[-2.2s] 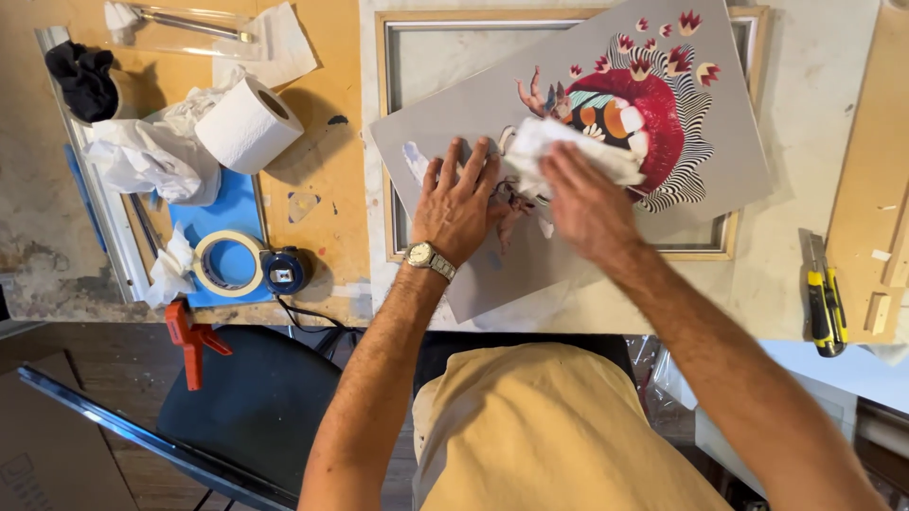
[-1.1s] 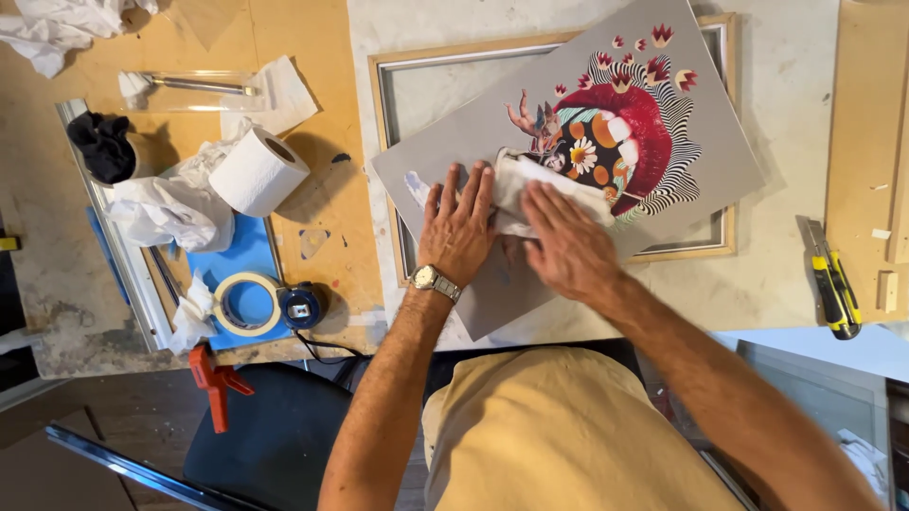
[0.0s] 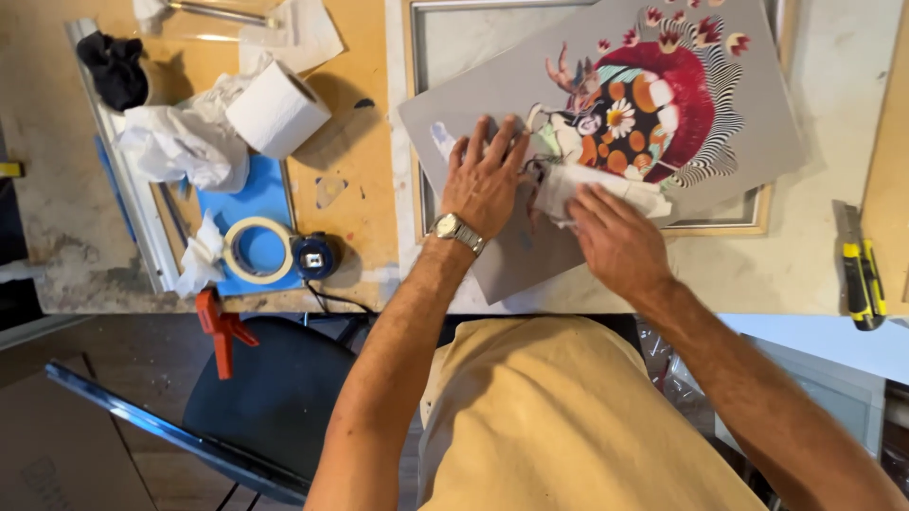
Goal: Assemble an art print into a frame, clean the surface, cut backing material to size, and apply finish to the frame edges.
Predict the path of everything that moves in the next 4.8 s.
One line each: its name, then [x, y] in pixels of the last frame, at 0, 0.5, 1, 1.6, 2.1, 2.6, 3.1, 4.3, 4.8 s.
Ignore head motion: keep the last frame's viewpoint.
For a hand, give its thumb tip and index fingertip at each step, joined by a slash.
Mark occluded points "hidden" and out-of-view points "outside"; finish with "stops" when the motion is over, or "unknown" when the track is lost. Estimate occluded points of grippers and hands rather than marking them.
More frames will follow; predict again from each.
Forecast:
collage art print on backing board: [599, 125] [595, 131] [607, 137] [601, 136] [601, 138] [607, 134] [607, 136] [713, 82] [736, 87]
white wiping tissue: [596, 193] [503, 293] [513, 326] [841, 198] outside outside outside stops
left hand: [521, 180]/[525, 134] [528, 180]/[523, 136] [533, 186]/[529, 136] [600, 218]/[595, 160] [594, 223]/[596, 168] [596, 218]/[594, 167] [470, 258]/[454, 261] [439, 226]/[421, 183] [434, 163]/[440, 133]
right hand: [570, 232]/[566, 203] [508, 311]/[488, 301] [503, 337]/[494, 324] [741, 205]/[737, 177] [792, 198]/[791, 169] outside [853, 111]/[857, 90] outside outside

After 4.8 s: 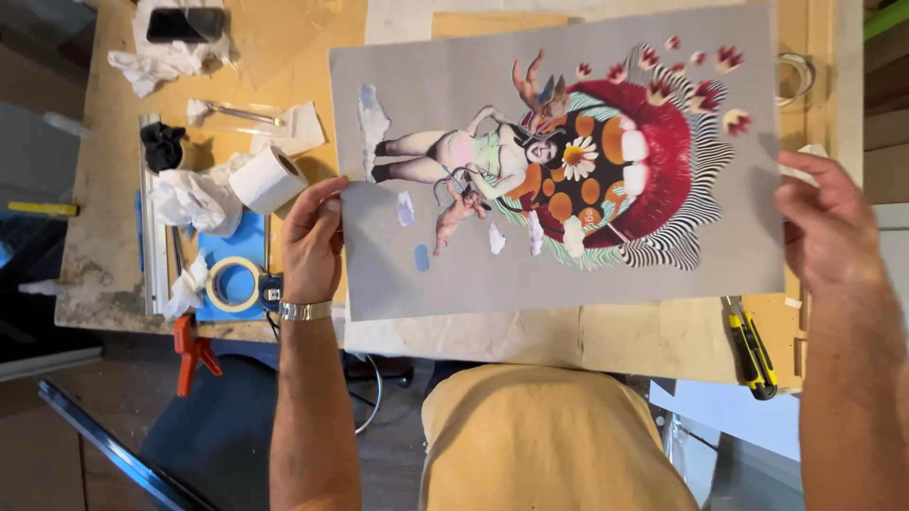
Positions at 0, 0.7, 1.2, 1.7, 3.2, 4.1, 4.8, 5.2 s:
collage art print on backing board: [557, 168] [604, 130] [612, 146] [605, 160] [465, 231] [456, 215] stops
white wiping tissue: [812, 156] [812, 156] [812, 156] [812, 156] [812, 156] [815, 176] [269, 194] [179, 255]
white tape roll: [790, 77] [790, 77] [790, 77] [790, 77] [795, 73] [840, 167] [284, 166] [183, 224]
left hand: [333, 201]/[338, 182] [324, 166]/[317, 158] [369, 169]/[365, 159] [381, 166]/[374, 157] [412, 353]/[407, 346] [377, 378]/[396, 379] [417, 462]/[426, 466] [389, 456]/[398, 459]
right hand: [779, 194]/[789, 157] [887, 141]/outside [862, 163]/[880, 154] [845, 202]/[860, 197] [761, 101]/[774, 86] [812, 179]/[830, 169] [294, 194]/[297, 181] [183, 237]/[184, 232]

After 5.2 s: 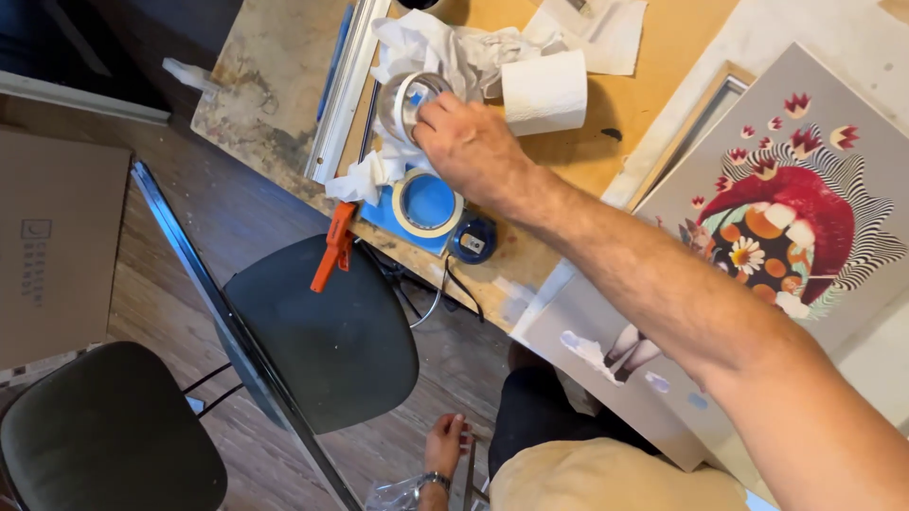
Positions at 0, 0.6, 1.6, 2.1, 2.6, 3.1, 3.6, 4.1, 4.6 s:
white wiping tissue: [398, 149] [448, 137] stops
left hand: [461, 417]/[466, 422] [457, 355]/[458, 359] [587, 459]/[577, 467] [541, 439]/[540, 434] [535, 413]/[535, 405] [521, 412]/[526, 401] [529, 425]/[535, 419] [570, 447]/[571, 445] [540, 433]/[530, 432]
right hand: [427, 139]/[428, 132] [742, 404]/[738, 394] outside outside outside outside outside outside outside

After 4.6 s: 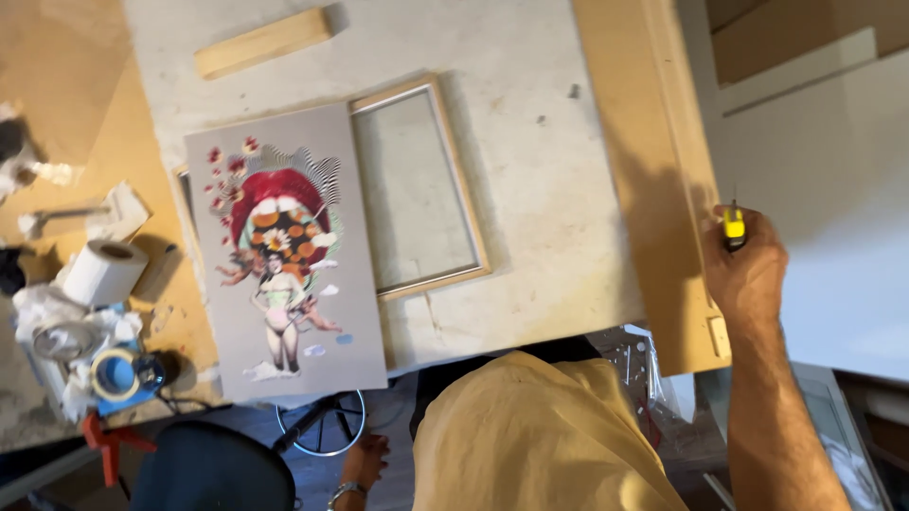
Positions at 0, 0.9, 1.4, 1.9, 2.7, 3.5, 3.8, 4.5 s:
collage art print on backing board: [287, 251] [287, 251] [285, 252] [276, 223] [312, 181] [357, 192] [357, 192] [333, 212]
light wooden picture frame: [332, 207] [332, 207] [330, 214] [338, 203] [370, 233] [221, 211] stops
yellow and black utility knife: [734, 227] [558, 193] stops
long wooden cutting guide board: [653, 142] [838, 88] outside stops
left hand: [386, 438]/[389, 442] [177, 298]/[188, 302] [191, 272]/[204, 295] [168, 237]/[202, 251] [280, 61]/[296, 97] [255, 72]/[253, 71] [182, 226]/[170, 220] [157, 256]/[178, 252]
right hand: [703, 226]/[716, 210] [465, 202]/[476, 195] [463, 189]/[465, 189] [458, 204]/[473, 198] [409, 392]/[416, 389] [493, 479]/[488, 483] [639, 278]/[643, 268] [575, 227]/[581, 205]

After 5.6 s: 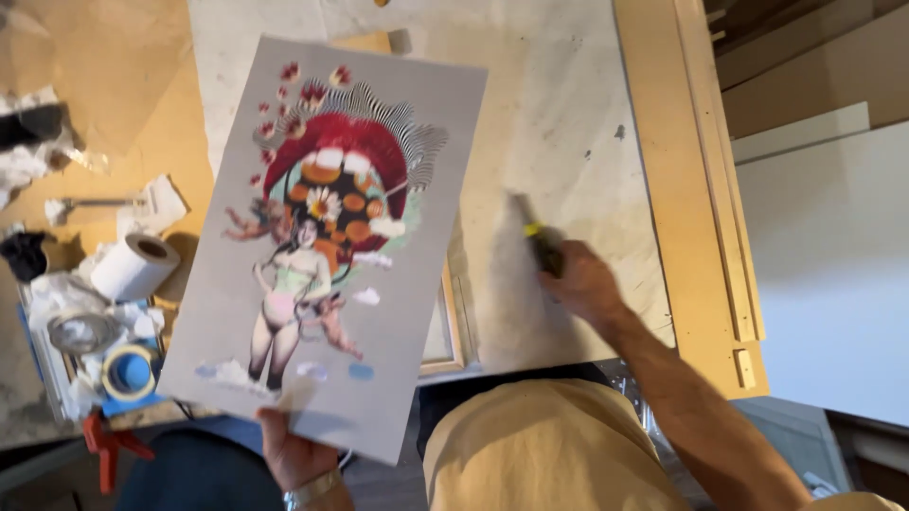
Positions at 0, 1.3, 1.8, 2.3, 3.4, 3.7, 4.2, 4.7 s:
collage art print on backing board: [324, 248] [622, 133] [645, 162] [583, 192] [713, 256] [648, 191] [627, 186] [612, 190]
yellow and black utility knife: [537, 238] [465, 271] [465, 271] [465, 271] [465, 271] [465, 271] [465, 271] [511, 266]
left hand: [263, 412]/[297, 372] [332, 316]/[351, 294] [461, 305]/[463, 289] [470, 350]/[474, 329] [496, 207]/[515, 178] [535, 248]/[527, 201] [525, 237]/[514, 197] [505, 284]/[500, 271]
right hand: [547, 274]/[561, 247] [741, 212]/[673, 164] [785, 202]/[725, 193] [730, 226]/[694, 218] [860, 154]/[827, 112] [785, 179]/[789, 144] [728, 159]/[733, 132] [713, 158]/[718, 140]

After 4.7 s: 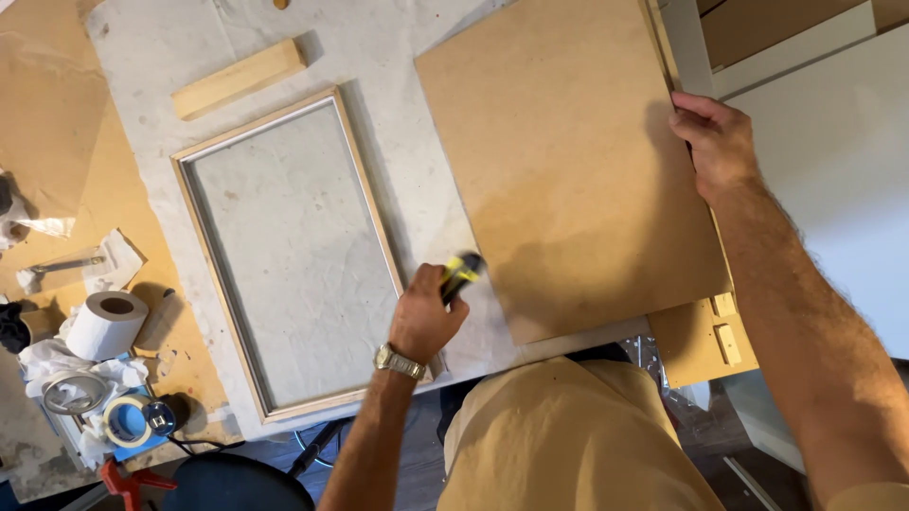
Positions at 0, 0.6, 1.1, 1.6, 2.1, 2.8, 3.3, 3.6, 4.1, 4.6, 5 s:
collage art print on backing board: [571, 163] [565, 164] [527, 177] [538, 169] [528, 168] [528, 168] [543, 169] [538, 169] [539, 157] stops
yellow and black utility knife: [457, 275] [465, 286] [429, 302] [442, 290] [451, 298] [712, 366] [799, 316] [792, 255] [676, 9] outside outside
left hand: [456, 294]/[450, 280] [477, 281]/[480, 262] [440, 291]/[433, 288] [453, 281]/[450, 274] [466, 290]/[467, 279] [516, 300]/[533, 266] [602, 191]/[614, 151] [616, 141]/[623, 71] [602, 125]/[600, 24] [602, 120]/[611, 28] [602, 125]/[609, 26]
right hand: [670, 117]/[675, 93] [673, 115]/[683, 91] [621, 139]/[634, 115] [635, 124]/[645, 102] [648, 186]/[629, 180] [692, 364]/[687, 346] [784, 320]/[770, 315] [770, 265]/[762, 261] [662, 48]/[674, 5] [625, 19]/outside [626, 14]/outside

